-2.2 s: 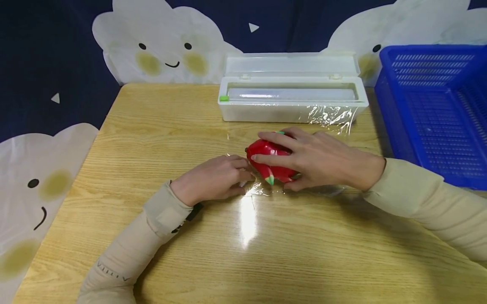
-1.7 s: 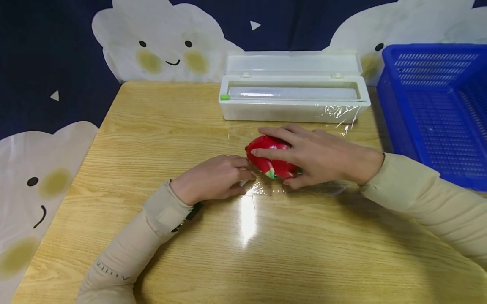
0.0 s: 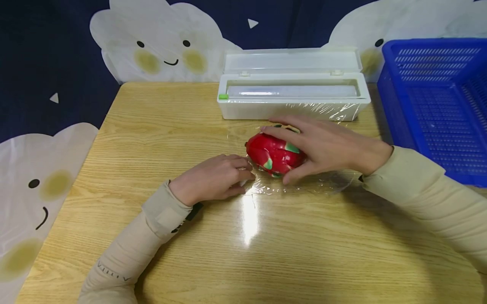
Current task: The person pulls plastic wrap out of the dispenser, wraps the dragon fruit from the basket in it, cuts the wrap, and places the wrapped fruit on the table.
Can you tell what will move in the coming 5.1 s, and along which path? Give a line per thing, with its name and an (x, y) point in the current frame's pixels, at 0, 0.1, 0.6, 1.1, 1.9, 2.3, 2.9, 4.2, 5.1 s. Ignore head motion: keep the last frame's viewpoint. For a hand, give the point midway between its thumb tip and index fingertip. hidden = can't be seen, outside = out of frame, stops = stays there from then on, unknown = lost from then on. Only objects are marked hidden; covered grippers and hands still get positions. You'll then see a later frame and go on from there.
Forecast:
left hand: (252, 185) (252, 186) (252, 186) (253, 186) (252, 188) (251, 188) (247, 198) (241, 198) (237, 194)
right hand: (275, 158) (276, 157) (289, 139) (314, 128) (329, 145) (328, 164) (331, 185) (338, 200) (340, 197)

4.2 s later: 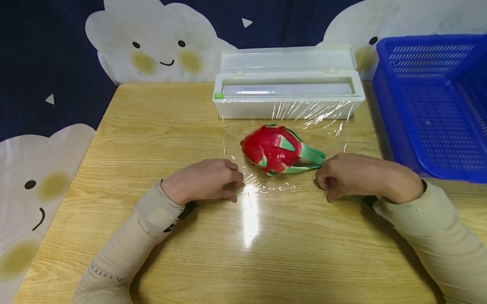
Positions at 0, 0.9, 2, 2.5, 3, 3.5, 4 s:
left hand: (237, 197) (233, 194) (229, 186) (231, 183) (231, 175) (236, 169) (238, 163)
right hand: (334, 197) (336, 195) (345, 187) (348, 181) (343, 174) (339, 167) (337, 161)

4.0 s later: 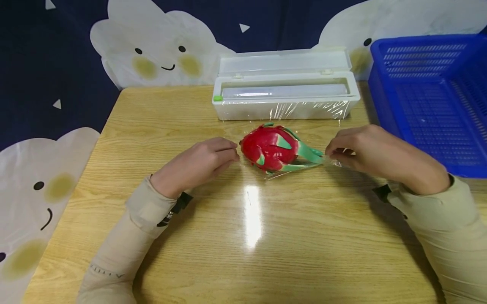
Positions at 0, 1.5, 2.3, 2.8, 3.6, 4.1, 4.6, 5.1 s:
left hand: (237, 162) (242, 155) (243, 153) (246, 151) (247, 149) (246, 148) (248, 148) (250, 146)
right hand: (333, 159) (318, 148) (310, 145) (310, 145) (311, 146) (310, 147) (303, 153) (303, 157)

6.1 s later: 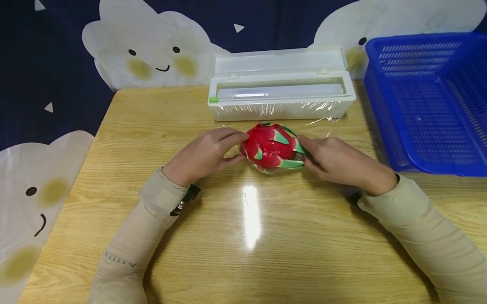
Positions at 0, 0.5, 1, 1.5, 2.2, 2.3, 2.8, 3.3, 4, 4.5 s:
left hand: (248, 148) (248, 148) (249, 148) (252, 147) (254, 145) stops
right hand: (306, 154) (301, 146) (301, 144) (304, 147) (302, 146) (303, 144) (304, 141) (304, 141) stops

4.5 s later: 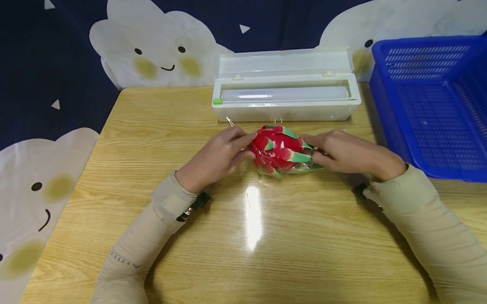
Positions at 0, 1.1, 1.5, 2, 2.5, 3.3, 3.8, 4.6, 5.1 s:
red and green dragon fruit: (283, 150) (283, 155) (283, 155) (283, 158) (282, 161) (281, 166) (281, 168) (281, 173) (282, 173)
clear plastic wrap sheet: (285, 142) (285, 144) (285, 144) (285, 146) (284, 147) (283, 149) (283, 151) stops
left hand: (259, 144) (258, 149) (257, 150) (256, 152) (255, 153) (253, 158) (253, 161) stops
right hand: (307, 147) (304, 150) (304, 150) (306, 151) (305, 152) (304, 156) (304, 159) (304, 167) (305, 168)

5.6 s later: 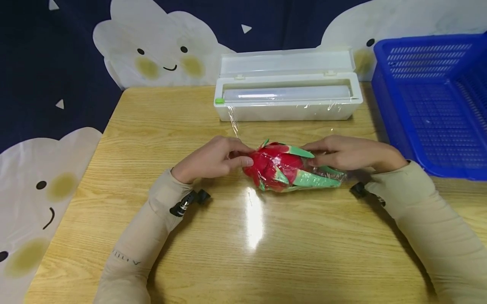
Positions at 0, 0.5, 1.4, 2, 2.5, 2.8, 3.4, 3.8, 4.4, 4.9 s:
right hand: (304, 158) (307, 150) (315, 151) (317, 146) (314, 146) (316, 139) (303, 145) (291, 159) (291, 165) (292, 163)

